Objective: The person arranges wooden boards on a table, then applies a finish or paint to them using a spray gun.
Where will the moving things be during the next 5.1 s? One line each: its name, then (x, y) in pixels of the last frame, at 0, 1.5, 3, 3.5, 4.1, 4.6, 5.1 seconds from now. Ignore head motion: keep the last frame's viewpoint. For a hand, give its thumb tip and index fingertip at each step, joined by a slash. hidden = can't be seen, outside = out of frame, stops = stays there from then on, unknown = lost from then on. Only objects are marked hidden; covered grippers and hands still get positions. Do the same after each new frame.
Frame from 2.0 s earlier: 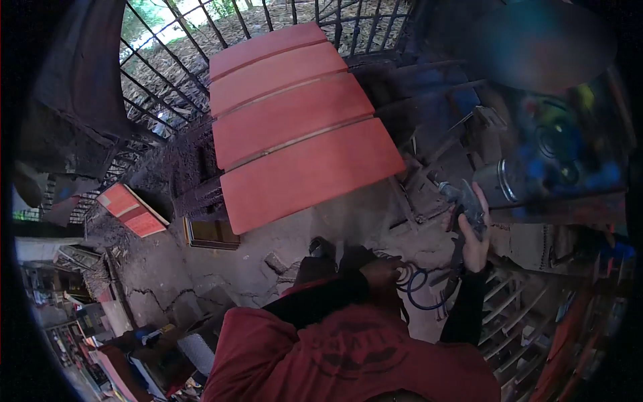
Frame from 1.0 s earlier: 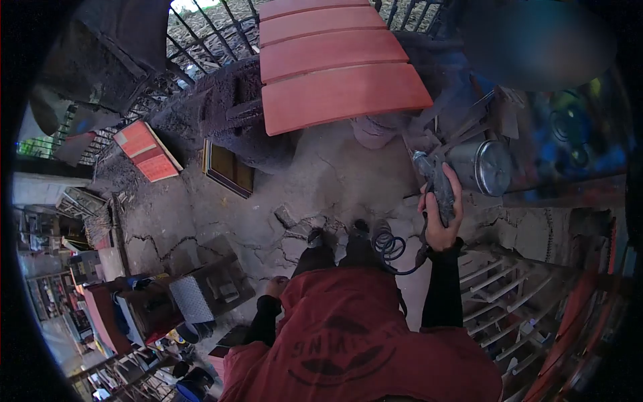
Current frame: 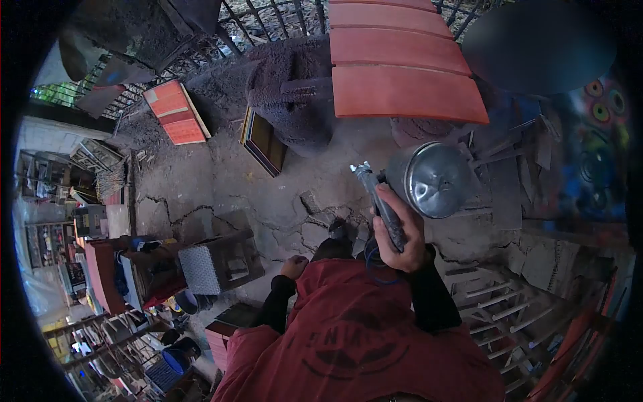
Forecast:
metal spray gun with paint cup: (397, 191) (525, 86) (365, 30) outside (439, 4) (496, 25) (508, 11)
blue coiled air hose: (376, 263) (463, 172) (392, 144) (392, 106) (434, 101) (479, 111) (504, 81)
left hand: (308, 260)/(305, 258) (420, 200)/(417, 199) (400, 180)/(400, 178) (404, 173)/(408, 170) (422, 163)/(428, 154) (452, 166)/(457, 163) (499, 153)/(501, 161)
right hand: (379, 222)/(381, 191) (517, 90)/(522, 79) (363, 53)/(356, 34) (365, 10)/outside (437, 14)/(436, 1) (493, 31)/(494, 22) (507, 12)/(508, 5)

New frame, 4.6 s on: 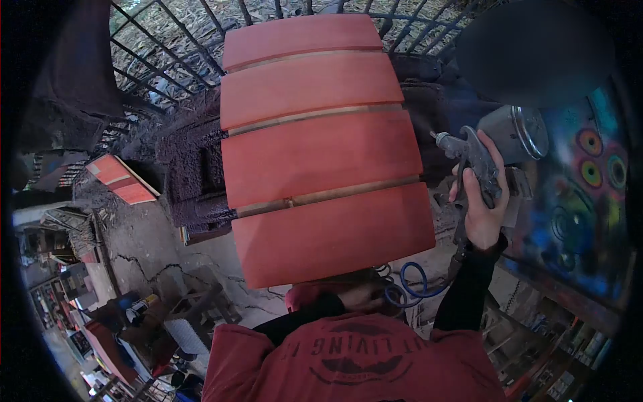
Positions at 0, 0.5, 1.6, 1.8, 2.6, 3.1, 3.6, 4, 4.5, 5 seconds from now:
metal spray gun with paint cup: (482, 151) (514, 99) (327, 35) (282, 39) (161, 116) (421, 279) (515, 296) (523, 292) (521, 277) (516, 275)
blue coiled air hose: (410, 283) (457, 255) (335, 242) (307, 243) (251, 299) (346, 374) (448, 366) (465, 360) (462, 337) (458, 327)
set of four red wooden boards: (318, 136) (318, 136) (318, 136) (318, 136) (318, 136) (319, 129) (316, 124) (315, 126) (314, 118) (321, 117)
left hand: (382, 299)/(390, 290) (424, 323)/(431, 315) (356, 338)/(377, 325) (347, 338)/(365, 327) (310, 335)/(321, 324) (240, 239)/(245, 226) (269, 250)/(271, 238) (346, 247)/(344, 238) (417, 190)/(411, 187) (426, 199)/(417, 193)
right hand: (470, 169)/(480, 136) (511, 106)/(516, 80) (327, 47)/(322, 20) (284, 51)/(275, 25) (155, 132)/(162, 78) (411, 333)/(452, 249) (505, 319)/(520, 283) (514, 310)/(528, 280) (509, 291)/(521, 273) (505, 287)/(519, 270)

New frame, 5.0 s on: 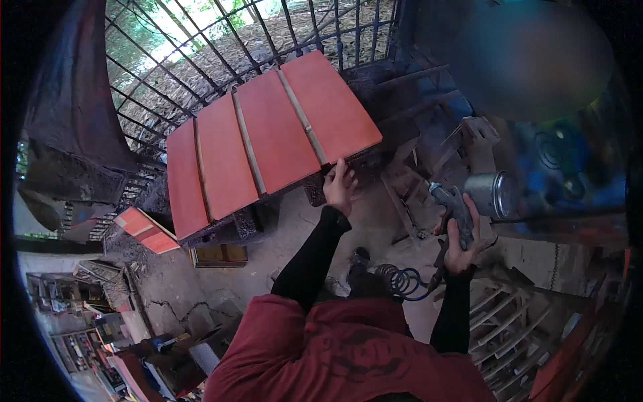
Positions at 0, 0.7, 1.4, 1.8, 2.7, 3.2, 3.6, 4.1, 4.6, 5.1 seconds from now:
metal spray gun with paint cup: (464, 203) (357, 247) (261, 278) (223, 289) (213, 297) (233, 311) (275, 316) (342, 355) (370, 334) (423, 298)
blue coiled air hose: (404, 282) (322, 320) (275, 339) (252, 343) (244, 348) (255, 360) (257, 345) (291, 355) (315, 360) (360, 344)
set of four red wooden boards: (263, 136) (252, 142) (252, 142) (252, 142) (252, 142) (252, 142) (248, 141) (257, 136) (245, 154) (251, 153)
left hand: (341, 164)/(343, 166) (338, 293)/(348, 282) (284, 326)/(296, 316) (260, 330)/(270, 322) (254, 332)/(263, 328) (267, 344)/(275, 336) (163, 208)/(170, 206) (183, 206)/(188, 199) (220, 240)/(221, 229) (291, 229)/(291, 227)
right hand: (453, 221)/(465, 195) (347, 269)/(355, 243) (263, 298)/(258, 277) (228, 307)/(221, 290) (219, 314)/(211, 297) (234, 327)/(234, 304) (268, 335)/(280, 312) (325, 365)/(345, 348) (354, 347)/(377, 323) (410, 317)/(428, 289)

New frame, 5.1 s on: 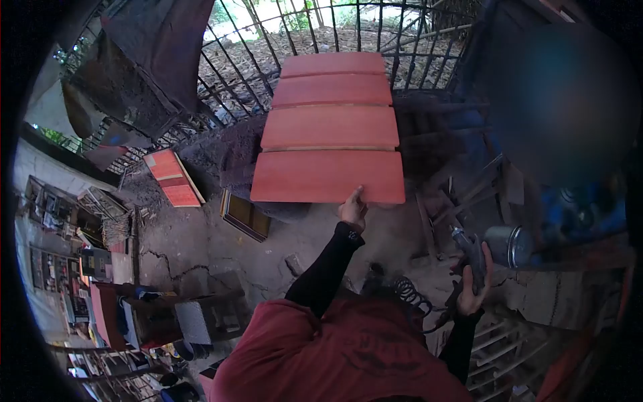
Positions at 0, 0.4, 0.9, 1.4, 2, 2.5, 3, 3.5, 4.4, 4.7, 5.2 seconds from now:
metal spray gun with paint cup: (480, 249) (493, 253) (459, 259) (400, 271) (320, 282) (263, 282) (266, 214) (275, 172) (408, 153) (448, 145) (436, 95)
blue coiled air hose: (414, 296) (431, 300) (403, 310) (359, 327) (307, 343) (264, 346) (265, 305) (331, 271) (385, 265) (405, 249) (397, 216)
left hand: (360, 188)/(358, 187) (377, 183)/(377, 181) (342, 258)/(339, 259) (300, 308)/(292, 306) (287, 310)/(284, 308) (309, 304)/(313, 296) (319, 275)/(337, 269) (351, 269)/(358, 269) (379, 257)/(389, 265) (398, 244)/(399, 255) (395, 257)/(406, 256)
right hand: (469, 266)/(483, 243) (479, 271)/(493, 251) (447, 276)/(459, 254) (385, 291)/(394, 268) (313, 303)/(315, 283) (264, 307)/(257, 284) (266, 240)/(259, 210) (272, 194)/(269, 173) (396, 171)/(401, 146) (439, 159)/(446, 138) (429, 104)/(435, 89)

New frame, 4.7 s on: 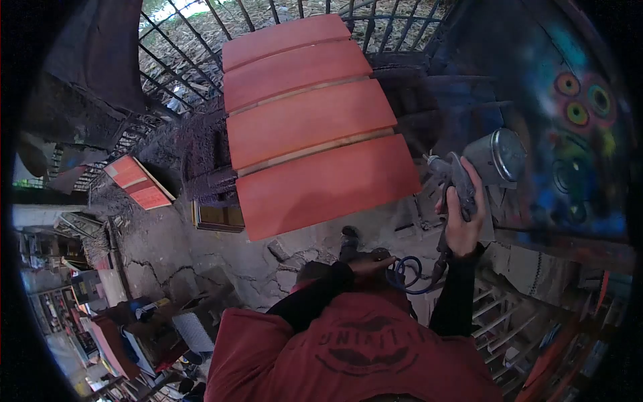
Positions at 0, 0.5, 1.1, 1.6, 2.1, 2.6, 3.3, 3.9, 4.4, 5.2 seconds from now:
metal spray gun with paint cup: (466, 171) (453, 99) (381, 79) (287, 90) (207, 109) (195, 48) (264, 21) (364, 7) (444, 22) (520, 173)
blue coiled air hose: (406, 273) (400, 248) (356, 236) (319, 239) (267, 234) (260, 178) (304, 154) (377, 152) (425, 171) (477, 260)
left hand: (393, 255)/(394, 259) (395, 278)/(404, 269) (369, 275)/(381, 265) (351, 279)/(366, 262) (324, 275)/(345, 270) (330, 262)/(351, 253) (357, 230)/(375, 241) (394, 230)/(404, 246) (420, 237)/(425, 245) (507, 201)/(517, 197)
right hand: (454, 189)/(463, 160) (445, 112)/(451, 88) (374, 95)/(379, 70) (284, 112)/(283, 84) (208, 131)/(204, 105) (196, 63)/(191, 46) (261, 34)/(256, 21) (356, 17)/(353, 4) (436, 31)/(436, 17) (484, 207)/(495, 183)

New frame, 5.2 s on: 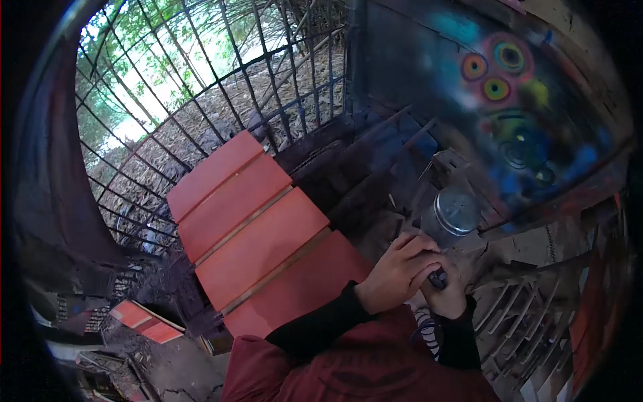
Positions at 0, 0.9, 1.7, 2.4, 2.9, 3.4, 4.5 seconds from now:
metal spray gun with paint cup: (442, 229) (466, 223) (453, 223) (395, 262) (334, 299) (269, 197) (223, 106)
blue coiled air hose: (427, 328) (426, 324) (415, 329) (365, 359) (320, 380) (335, 350) (273, 208)
left hand: (434, 269)/(442, 260) (451, 278)/(468, 247) (439, 279)/(448, 250) (393, 335)/(400, 325) (351, 358)/(362, 349) (366, 313)/(393, 319) (340, 316)/(359, 298)
right hand: (419, 278)/(420, 252) (448, 252)/(459, 220) (445, 251)/(454, 217) (381, 288)/(399, 246) (322, 320)/(339, 279) (265, 215)/(272, 179) (216, 110)/(219, 111)

